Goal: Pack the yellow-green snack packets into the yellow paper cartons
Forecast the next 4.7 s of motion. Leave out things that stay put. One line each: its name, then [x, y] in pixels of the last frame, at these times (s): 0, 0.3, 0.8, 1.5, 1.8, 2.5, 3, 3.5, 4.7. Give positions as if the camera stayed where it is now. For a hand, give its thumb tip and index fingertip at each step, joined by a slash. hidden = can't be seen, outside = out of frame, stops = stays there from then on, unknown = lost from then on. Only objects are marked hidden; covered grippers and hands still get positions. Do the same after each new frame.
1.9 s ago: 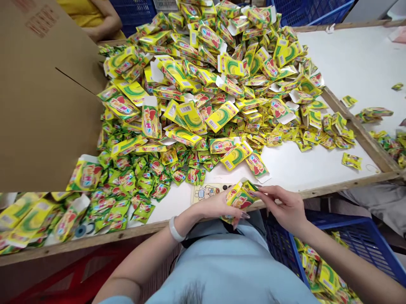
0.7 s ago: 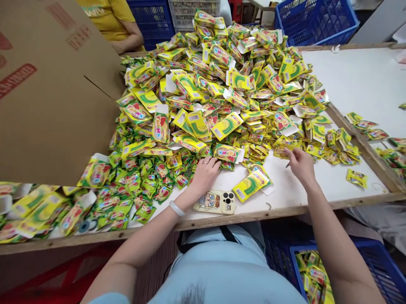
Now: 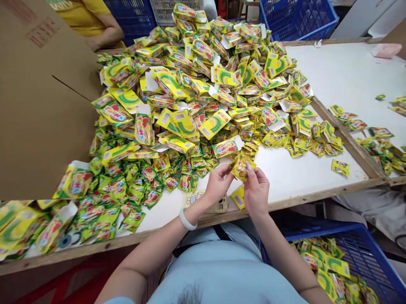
yellow paper carton: [239, 197] [239, 197] [252, 190] [228, 201] [232, 203] [312, 151] [380, 136] stops
yellow paper carton: [247, 172] [247, 172] [247, 172] [247, 172] [247, 172] [247, 172] [247, 172] [247, 172] [249, 191]
bunch of yellow-green snack packets: [242, 167] [244, 165] [297, 166] [250, 178] [249, 193] hidden hidden hidden hidden
bunch of yellow-green snack packets: hidden hidden hidden hidden hidden hidden [270, 145] [247, 171] [262, 184]
left hand: [239, 170]/[240, 173] [242, 170]/[240, 176] [262, 193]/[245, 170] [243, 216]/[246, 206] [248, 225]/[241, 215] [244, 191]/[241, 171] [217, 169]/[220, 167] [247, 170]/[248, 170] [257, 212]/[259, 175]
right hand: [248, 167]/[246, 173] [251, 168]/[251, 176] [292, 169]/[295, 163] [250, 185]/[248, 187] [251, 200]/[246, 201] [327, 157]/[324, 156] [263, 149]/[259, 145] [253, 183]/[255, 161] [269, 189]/[261, 191]

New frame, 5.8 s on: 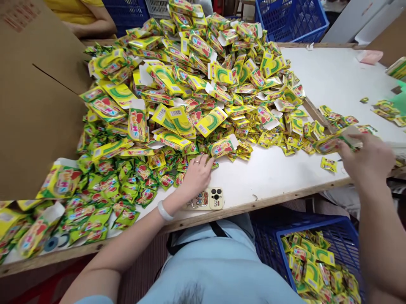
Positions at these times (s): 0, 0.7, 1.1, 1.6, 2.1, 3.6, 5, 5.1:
yellow paper carton: [336, 141] [353, 130] hidden hidden hidden hidden hidden hidden
yellow paper carton: [223, 147] [223, 147] [223, 147] [231, 163] [234, 176] hidden hidden hidden
bunch of yellow-green snack packets: hidden [237, 175] [240, 182] [264, 174] [253, 170] hidden hidden hidden
left hand: [211, 173]/[217, 162] [227, 180]/[226, 183] [236, 183]/[231, 181] [225, 166]/[232, 159] [247, 195]/[243, 172] [222, 155]/[226, 148] [230, 158]/[239, 167] [232, 160]/[239, 169]
right hand: [325, 142]/[322, 137] [245, 173]/[239, 173] [243, 184]/[241, 177] [265, 179]/[263, 176] [255, 175]/[253, 174] unknown

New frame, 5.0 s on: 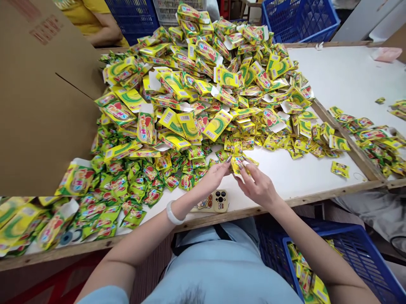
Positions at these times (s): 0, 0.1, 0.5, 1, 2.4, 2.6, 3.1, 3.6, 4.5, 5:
yellow paper carton: [217, 125] [217, 125] [221, 124] [223, 187] [232, 195] [227, 198] [241, 202] [374, 157] hidden hidden
yellow paper carton: [188, 125] [188, 125] [188, 125] [188, 125] [188, 125] [188, 125] [188, 125] [188, 125] [218, 166] [235, 169]
bunch of yellow-green snack packets: [237, 165] [238, 166] [263, 163] [265, 165] [246, 185] [240, 186] hidden hidden hidden hidden
bunch of yellow-green snack packets: hidden hidden hidden hidden hidden hidden hidden [248, 164] [253, 165] [266, 168]
left hand: [234, 161]/[243, 169] [236, 163]/[243, 172] [224, 130]/[218, 118] [230, 189]/[230, 174] [242, 211]/[244, 180] [242, 210]/[244, 182] [253, 215]/[249, 174] [213, 171]/[217, 162] [221, 168]/[230, 154] [242, 188]/[238, 183]
right hand: [240, 178]/[236, 170] [244, 177]/[240, 171] [263, 167]/[264, 162] [265, 170]/[268, 161] [245, 190]/[242, 192] [241, 191]/[236, 183] [260, 195]/[255, 198] [255, 168]/[254, 161] [249, 172]/[250, 166] [260, 179]/[260, 170]

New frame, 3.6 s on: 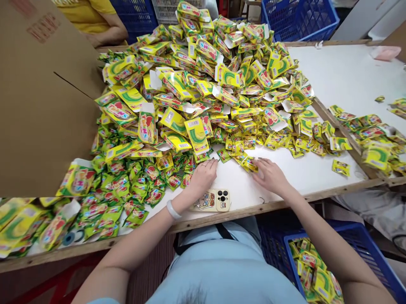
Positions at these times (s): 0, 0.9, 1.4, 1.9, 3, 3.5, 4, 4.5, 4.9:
yellow paper carton: [197, 135] [218, 167] [239, 171] [240, 190] hidden hidden hidden hidden hidden
yellow paper carton: [175, 122] [175, 122] [175, 122] [175, 122] [175, 122] [175, 122] [175, 122] [200, 157] [186, 176]
yellow paper carton: [177, 141] [177, 141] [177, 141] [177, 141] [177, 141] [177, 141] [177, 141] [202, 128] [225, 167]
bunch of yellow-green snack packets: [250, 165] [256, 165] [270, 167] [254, 181] hidden hidden hidden hidden hidden
bunch of yellow-green snack packets: hidden hidden hidden hidden [223, 155] [240, 163] [249, 174] [223, 184] [210, 186]
left hand: [214, 171]/[218, 162] [223, 169]/[232, 155] [245, 188]/[240, 184] [248, 208]/[242, 192] [222, 158]/[218, 164] [238, 166]/[239, 165] [184, 146]/[176, 134] [200, 154]/[188, 144] [208, 169]/[213, 166]
right hand: [257, 168]/[256, 161] [251, 172]/[252, 166] [263, 179]/[263, 170] [251, 183]/[250, 185] [272, 152]/[276, 148] [248, 163]/[239, 165] [260, 177]/[248, 174] [224, 183]/[218, 175] [218, 198]/[205, 193]

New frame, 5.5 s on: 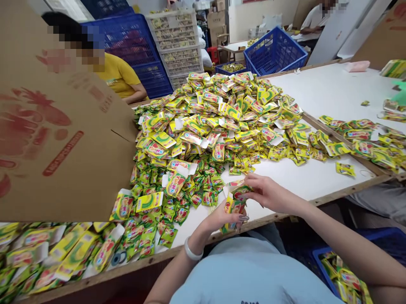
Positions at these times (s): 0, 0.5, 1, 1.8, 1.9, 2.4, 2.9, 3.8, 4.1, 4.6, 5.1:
yellow paper carton: [231, 211] [237, 200] [352, 127] hidden hidden hidden hidden hidden hidden hidden hidden
yellow paper carton: [239, 186] [239, 186] [239, 186] [239, 186] [239, 186] [239, 186] [239, 186] [236, 172] [241, 182] [240, 196] [250, 187]
bunch of yellow-green snack packets: [240, 193] [249, 192] hidden hidden hidden hidden hidden hidden hidden hidden hidden
bunch of yellow-green snack packets: hidden hidden hidden [256, 166] [256, 165] [234, 170] [244, 172] [253, 177] [248, 162] [250, 185] hidden
left hand: [247, 220]/[242, 218] [254, 214]/[253, 203] [233, 181]/[236, 176] [216, 180]/[220, 175] [214, 175]/[218, 175] [226, 166]/[230, 167] [235, 172]/[235, 169] [235, 168]/[239, 165] [254, 184]/[248, 187] [254, 206]/[252, 195] [255, 195]/[256, 178]
right hand: [242, 196]/[237, 197] [255, 192]/[253, 196] [339, 138]/[360, 129] [260, 164]/[265, 166] [258, 165]/[263, 164] [239, 173]/[236, 168] [247, 173]/[251, 174] [258, 172]/[259, 174] [255, 164]/[254, 161] [251, 186]/[246, 187] [264, 181]/[263, 189]

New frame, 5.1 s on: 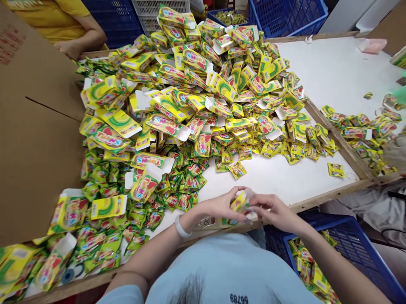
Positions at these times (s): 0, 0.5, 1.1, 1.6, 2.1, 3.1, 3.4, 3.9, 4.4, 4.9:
yellow paper carton: [202, 144] [202, 144] [202, 144] [202, 144] [201, 145] [220, 190] [225, 195] [270, 171] [325, 118] [325, 118]
bunch of yellow-green snack packets: [237, 171] [237, 171] [236, 179] [230, 187] [251, 181] [233, 181] hidden hidden hidden hidden
bunch of yellow-green snack packets: hidden hidden hidden hidden hidden hidden hidden hidden [202, 153] [225, 164]
left hand: [244, 215]/[246, 189] [222, 171]/[218, 164] [219, 183]/[217, 179] [225, 178]/[222, 180] [206, 157]/[199, 145] [233, 208]/[226, 201] [235, 212]/[236, 193] [244, 195]/[239, 158] [195, 155]/[201, 153] [212, 165]/[217, 168]
right hand: [257, 202]/[254, 208] [243, 164]/[251, 166] [234, 180]/[238, 178] [233, 189]/[231, 185] [249, 183]/[250, 182] [239, 185]/[230, 182] [239, 188]/[238, 197] [280, 173]/[275, 176] [229, 162]/[230, 161] [233, 167]/[231, 167]

